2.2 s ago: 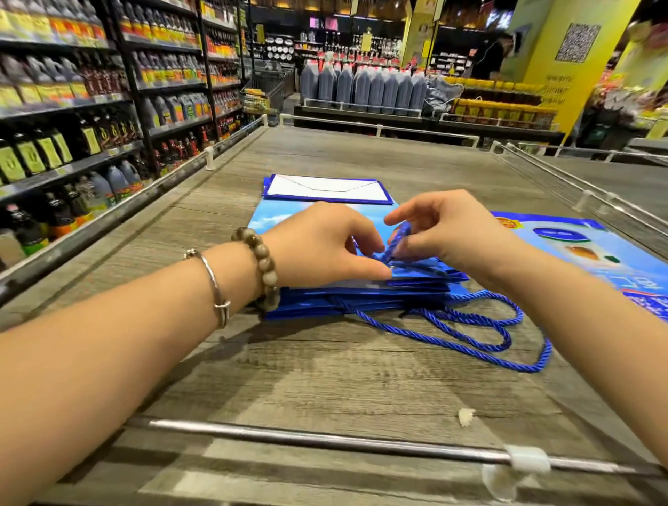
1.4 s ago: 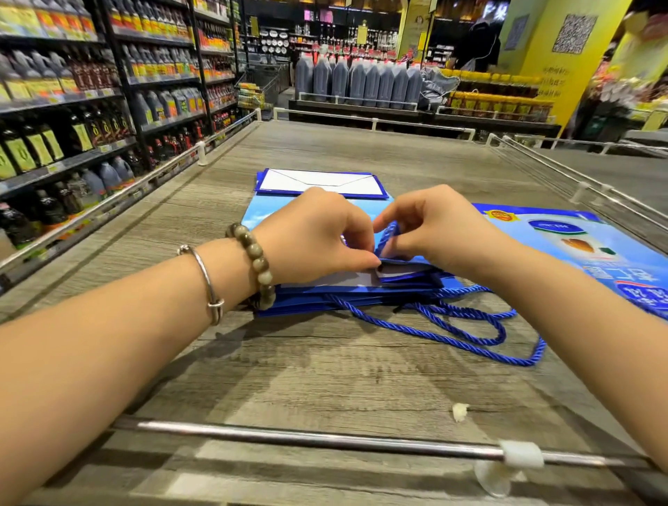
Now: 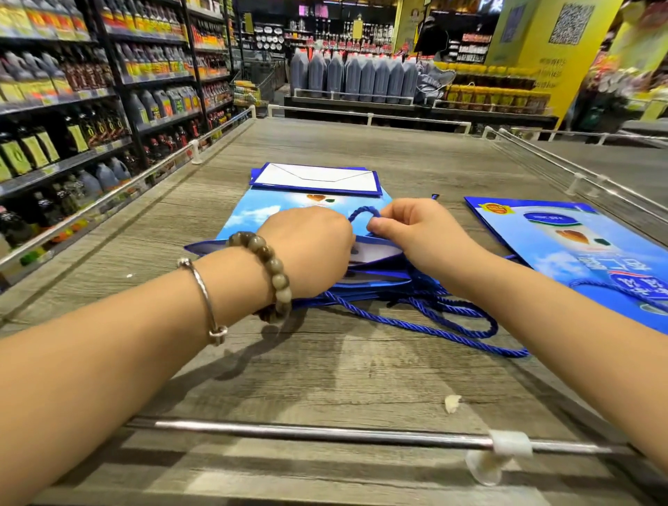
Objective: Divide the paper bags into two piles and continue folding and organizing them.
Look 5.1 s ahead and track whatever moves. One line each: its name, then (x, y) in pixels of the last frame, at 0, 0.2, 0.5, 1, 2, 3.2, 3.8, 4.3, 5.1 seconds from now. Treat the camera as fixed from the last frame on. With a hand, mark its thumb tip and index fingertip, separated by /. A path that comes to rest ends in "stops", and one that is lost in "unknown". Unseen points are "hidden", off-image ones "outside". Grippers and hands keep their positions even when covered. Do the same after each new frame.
blue paper bag with rope handles: (313, 207) (310, 204) (334, 211) (320, 218) (320, 139) (340, 234) (331, 229) (323, 246) (318, 225)
left hand: (346, 229)/(337, 247) (365, 233)/(337, 264) (346, 234)/(330, 238) (367, 294)/(352, 257) (258, 50)/(266, 69) (332, 185)/(341, 194) (313, 150)/(323, 136) (368, 207)/(362, 225) (319, 303)/(330, 266)
right hand: (362, 221)/(370, 235) (370, 215)/(376, 229) (375, 211)/(378, 229) (381, 223)/(400, 242) (394, 187)/(403, 213) (411, 276)/(418, 275) (432, 168)/(440, 177) (360, 207)/(355, 219) (336, 259)/(345, 262)

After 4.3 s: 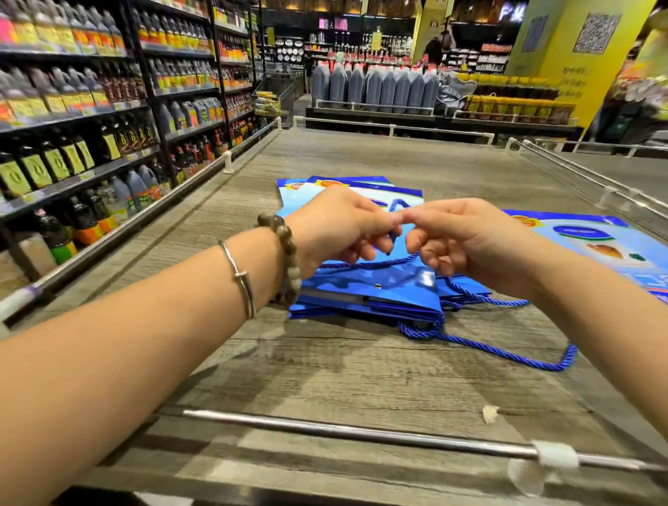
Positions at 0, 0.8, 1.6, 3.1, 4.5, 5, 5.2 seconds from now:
blue paper bag with rope handles: (360, 256) (355, 235) (355, 221) (365, 233) (433, 213) (590, 7) outside
left hand: (404, 219)/(399, 237) (355, 311)/(363, 275) (387, 280)/(360, 273) (375, 239)/(353, 266) (321, 210)/(329, 207) (463, 49)/(446, 53) (610, 59)/(583, 70)
right hand: (398, 219)/(392, 231) (372, 268)/(381, 271) (379, 259)/(371, 268) (400, 245)/(412, 257) (540, 194)/(541, 196) outside outside

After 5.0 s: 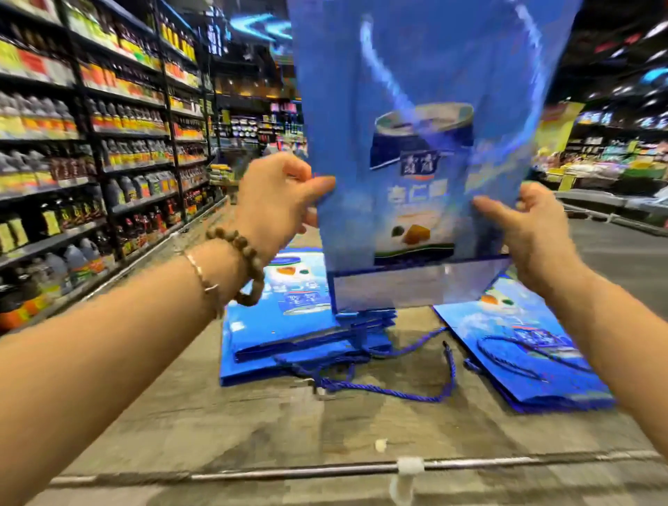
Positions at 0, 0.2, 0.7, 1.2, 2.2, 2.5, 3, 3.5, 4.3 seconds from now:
blue paper bag with rope handles: (417, 146) (500, 206) (524, 300) (494, 323) (489, 317) (487, 307) (485, 298) stops
blue paper bag with rope handles: (297, 297) (297, 297) (297, 297) (297, 297) (297, 297) (297, 297) (303, 285) (303, 306) (298, 314)
left hand: (331, 179)/(317, 185) (423, 183)/(405, 191) (461, 272)/(457, 280) (433, 291)/(423, 288) (534, 342)/(497, 313) (554, 327)/(499, 314) (345, 311)/(338, 298) (320, 367)/(331, 335) (281, 295)/(283, 280)
right hand: (466, 202)/(474, 192) (565, 194)/(563, 187) (565, 281)/(576, 289) (543, 298)/(550, 301) (521, 332)/(519, 307) (523, 333)/(520, 313) (414, 293)/(420, 304) (380, 286)/(388, 292) (317, 280)/(313, 288)

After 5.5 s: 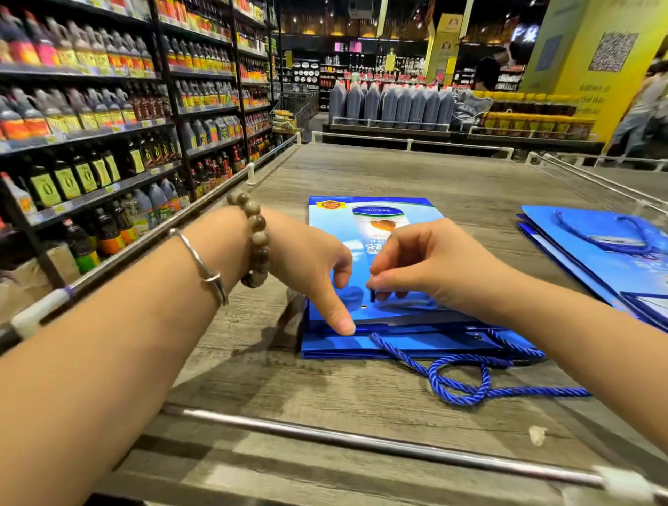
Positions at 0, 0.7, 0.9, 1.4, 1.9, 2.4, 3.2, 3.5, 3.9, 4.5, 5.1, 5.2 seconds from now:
blue paper bag with rope handles: (376, 256) (390, 244) (395, 242) (396, 242) (407, 243) (416, 242) (423, 246) (434, 231) (406, 140) (374, 240) (386, 261) (397, 269)
left hand: (356, 334)/(338, 290) (363, 287)/(358, 293) (362, 263)/(374, 271) (394, 285)/(359, 265) (378, 254)/(352, 268) (396, 274)/(361, 277) (396, 275)/(376, 278) (471, 291)/(437, 246) (400, 124)/(387, 136) (398, 311)/(393, 311) (422, 275)/(419, 276) (416, 234)/(417, 242)
right hand: (367, 286)/(374, 277) (367, 282)/(365, 279) (389, 266)/(370, 277) (384, 272)/(383, 281) (390, 254)/(395, 255) (397, 258)/(405, 275) (496, 254)/(527, 258) (497, 237)/(496, 238) (464, 215)/(463, 240) (445, 250)/(443, 251) (458, 263)/(474, 275) (469, 265)/(485, 283)

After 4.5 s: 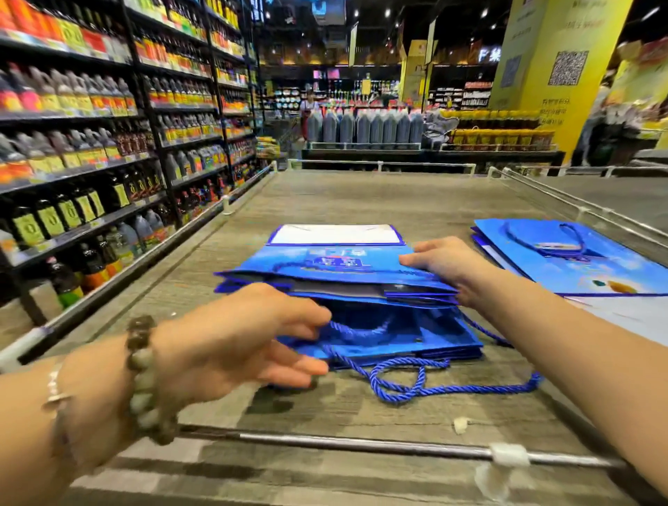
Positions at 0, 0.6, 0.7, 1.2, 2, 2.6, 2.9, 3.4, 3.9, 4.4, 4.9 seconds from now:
blue paper bag with rope handles: (336, 261) (345, 279) (354, 286) (336, 285) (340, 282) (343, 275) (344, 269) (320, 264) (322, 266) (328, 264) (341, 271)
left hand: (337, 325)/(336, 326) (373, 291)/(373, 291) (364, 255)/(367, 262) (340, 220)/(347, 212) (376, 322)/(369, 306) (368, 285)/(369, 283) (376, 275)/(371, 278) (374, 271)/(359, 283) (373, 284)/(343, 299) (376, 306)/(362, 309) (353, 315)/(353, 301)
right hand: (396, 266)/(395, 267) (407, 278)/(422, 287) (412, 279)/(428, 295) (401, 284)/(406, 288) (382, 302)/(384, 299) (373, 283)/(383, 294) (391, 286)/(374, 283) (379, 287)/(373, 285) (371, 286)/(383, 295) (386, 290)/(363, 294) (378, 279)/(386, 287)

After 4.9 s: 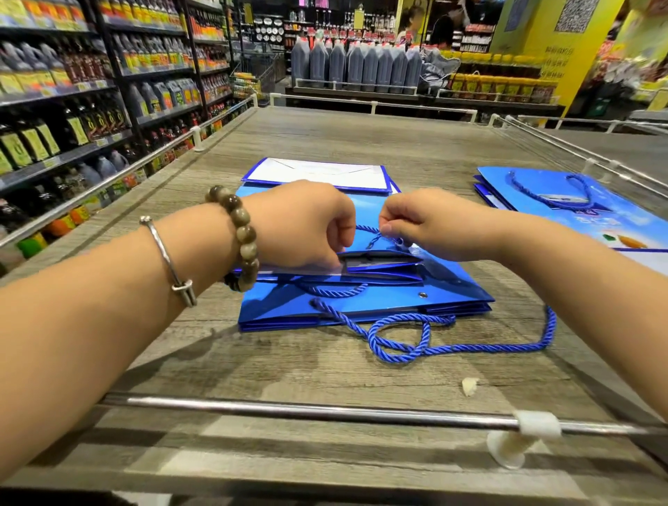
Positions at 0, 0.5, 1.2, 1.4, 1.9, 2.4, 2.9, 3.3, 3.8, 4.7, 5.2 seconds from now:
blue paper bag with rope handles: (334, 214) (312, 220) (368, 163) (381, 121) (387, 53) (449, 67) outside (631, 246) (611, 243) (639, 240) (639, 240)
left hand: (347, 265)/(349, 248) (242, 197)/(208, 211) (247, 159)/(265, 155) (263, 136)/(262, 160) (244, 37)/(253, 67) (332, 70)/(339, 16) (590, 202)/(586, 193) (575, 231)/(535, 237) (656, 277)/(604, 240) (621, 205)/(604, 209) (339, 259)/(351, 255)
right hand: (376, 225)/(385, 234) (395, 226)/(426, 250) (454, 169)/(456, 172) (471, 131)/(469, 127) (456, 134)/(459, 141) (574, 42)/(566, 24) outside outside (626, 263)/(618, 243) (607, 219)/(587, 205) (374, 298)/(354, 266)

